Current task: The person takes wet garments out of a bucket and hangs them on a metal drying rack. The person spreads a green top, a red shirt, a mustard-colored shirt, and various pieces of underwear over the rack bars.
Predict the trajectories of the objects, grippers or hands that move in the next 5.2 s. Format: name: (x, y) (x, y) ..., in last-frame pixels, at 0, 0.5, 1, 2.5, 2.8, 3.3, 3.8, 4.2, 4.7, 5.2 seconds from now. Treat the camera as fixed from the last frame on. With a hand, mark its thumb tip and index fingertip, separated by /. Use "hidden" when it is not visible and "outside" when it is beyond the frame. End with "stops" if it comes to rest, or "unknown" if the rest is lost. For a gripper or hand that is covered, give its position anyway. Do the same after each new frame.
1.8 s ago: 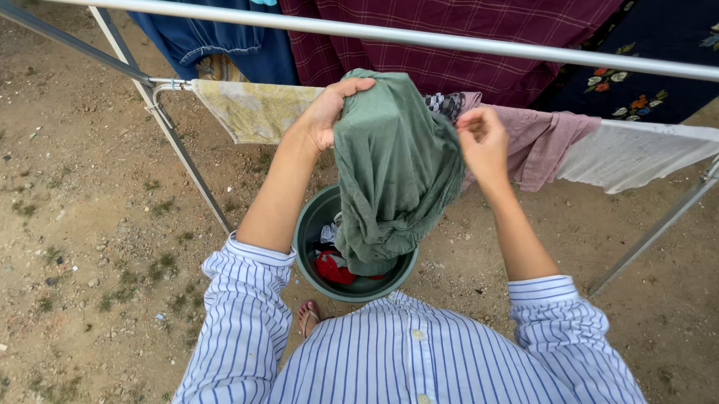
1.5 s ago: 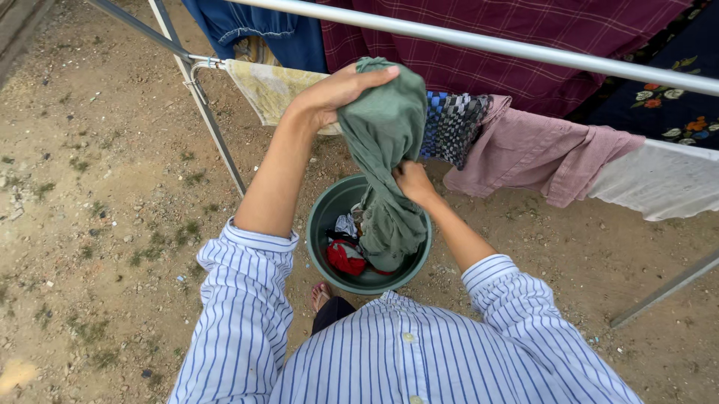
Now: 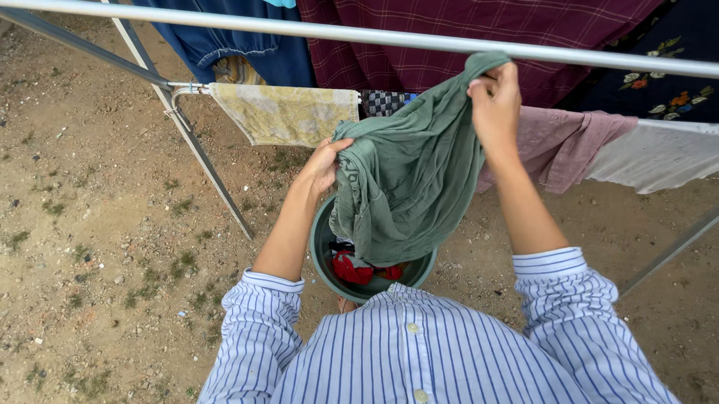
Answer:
green patterned top: (410, 174) (377, 180) (360, 186) (400, 168) (379, 170) (395, 171) (374, 189) (364, 192) (359, 159) (395, 99)
left hand: (350, 138)/(355, 138) (369, 163)/(383, 132) (284, 165)/(294, 152) (379, 157)/(377, 148) (330, 88)/(326, 91) (254, 178)/(248, 183) (260, 200)/(235, 180) (208, 190)/(202, 186) (180, 106)/(197, 117) outside
right hand: (476, 80)/(487, 64) (389, 184)/(382, 157) (424, 138)/(424, 144) (457, 58)/(443, 59) (428, 133)/(440, 99) (532, 41)/(527, 53) (557, 69)/(533, 72) (494, 135)/(494, 109) (651, 74)/(607, 62) outside

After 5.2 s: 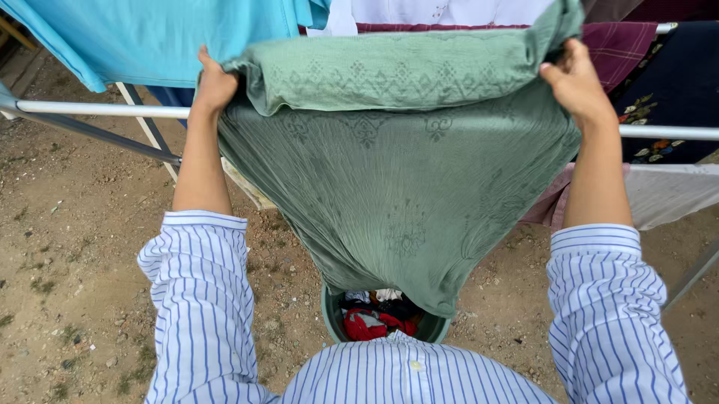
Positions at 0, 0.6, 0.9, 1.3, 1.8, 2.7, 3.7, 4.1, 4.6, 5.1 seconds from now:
green patterned top: (399, 168) (423, 172) (411, 176) (338, 152) (254, 172) (208, 167) (181, 150) (187, 142) (225, 148) (285, 176)
left hand: (237, 64)/(218, 40) (256, 112)/(207, 81) (280, 163)/(263, 164) (122, 67)/(113, 75) (126, 120)/(118, 121) (115, 134)/(115, 140) (12, 91)/outside (101, 107)/(96, 97) (250, 100)/(248, 88) (288, 186)/(284, 169)
right hand: (545, 64)/(566, 37) (563, 133)/(581, 133) (560, 148)/(574, 146) (547, 72)/(562, 62) (270, 121)/(277, 108) (130, 114)/(135, 108) (135, 55)/(140, 53) (291, 120)/(296, 108) (426, 92)/(432, 100) (423, 137)/(437, 122)

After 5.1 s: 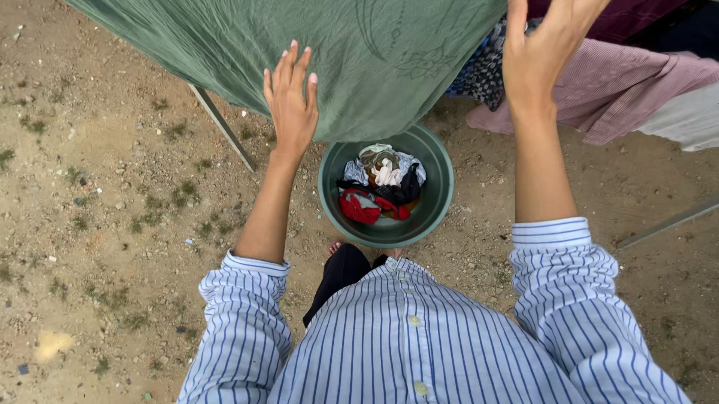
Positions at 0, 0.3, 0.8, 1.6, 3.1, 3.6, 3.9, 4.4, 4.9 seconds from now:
red shirt with gray panels: (363, 206) (363, 206) (363, 206) (359, 204) (371, 179) (386, 143) (400, 138) (409, 148) (381, 177)
left hand: (312, 75)/(308, 50) (327, 163)/(326, 152) (339, 208)/(339, 204) (343, 209)/(343, 207) (347, 185)/(344, 174) (316, 133)/(326, 129) (344, 160)/(319, 113) (283, 106)/(289, 95) (275, 139)/(276, 114)
right hand: (512, 23)/(541, 1) (439, 159)/(444, 144) (362, 215)/(364, 211) (360, 203)/(359, 200) (390, 157)/(388, 145) (475, 92)/(474, 68) (555, 46)/(539, 11) (582, 87)/(588, 37) (525, 119)/(531, 113)

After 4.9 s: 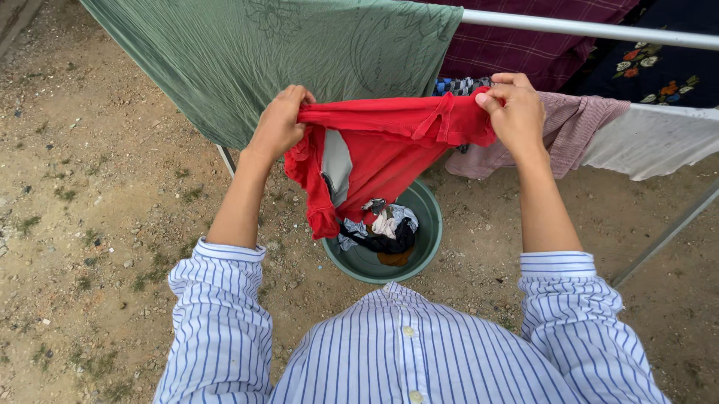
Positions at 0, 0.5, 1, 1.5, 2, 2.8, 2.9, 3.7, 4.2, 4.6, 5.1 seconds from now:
red shirt with gray panels: (382, 146) (392, 168) (456, 161) (511, 157) outside outside outside stops
left hand: (305, 119)/(308, 99) (328, 127)/(308, 96) (336, 132)/(352, 140) (370, 143)/(358, 99) outside outside outside outside outside (362, 164)/(366, 155) (366, 234)/(366, 230)
right hand: (479, 98)/(483, 96) (468, 120)/(475, 109) (589, 105)/(597, 92) (707, 100)/(681, 97) outside outside outside outside outside (458, 151)/(456, 145) (417, 225)/(416, 224)

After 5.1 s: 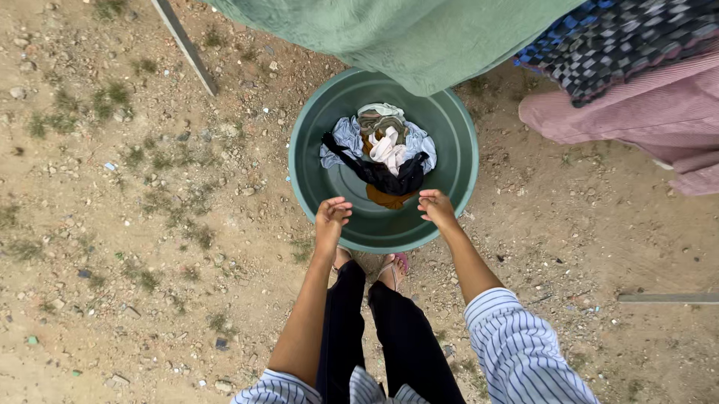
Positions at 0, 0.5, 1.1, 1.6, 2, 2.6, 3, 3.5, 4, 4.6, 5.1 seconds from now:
mustard-colored shirt: (388, 198) (388, 198) (387, 194) (400, 203) (470, 316) outside outside outside outside outside outside
black garment: (389, 180) (379, 186) (399, 161) (367, 350) stops
left hand: (342, 207)/(343, 199) (354, 189)/(356, 184) (377, 203)/(361, 183) (345, 183)/(344, 177) (378, 233)/(358, 192) (521, 379)/(551, 343) (318, 187)/(384, 153) unknown
right hand: (423, 200)/(422, 195) (403, 184)/(424, 183) (406, 175)/(401, 171) (447, 167)/(446, 176) (699, 241)/(611, 236) outside/(686, 382) outside (529, 301)/(534, 256) unknown

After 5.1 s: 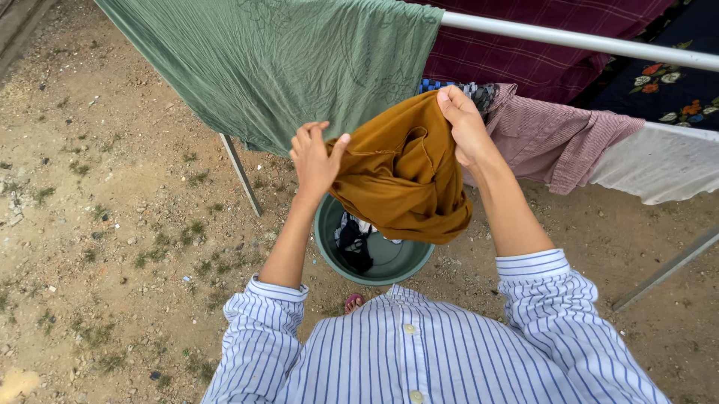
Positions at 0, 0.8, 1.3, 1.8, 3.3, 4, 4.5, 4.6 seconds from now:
mustard-colored shirt: (402, 174) (362, 200) (399, 176) (427, 182) (442, 213) (409, 197) (427, 206) (441, 217)
left hand: (352, 141)/(331, 128) (428, 146)/(421, 151) (364, 141)/(346, 143) (402, 134)/(404, 135) (429, 194)/(425, 177) (435, 134)/(438, 143) (426, 152)/(409, 173) (461, 165)/(444, 188)
right hand: (441, 93)/(434, 104) (406, 184)/(403, 169) (461, 124)/(444, 130) (464, 106)/(445, 113) (440, 107)/(432, 125) (421, 194)/(415, 187) (463, 177)/(454, 177) (479, 178)/(470, 171)

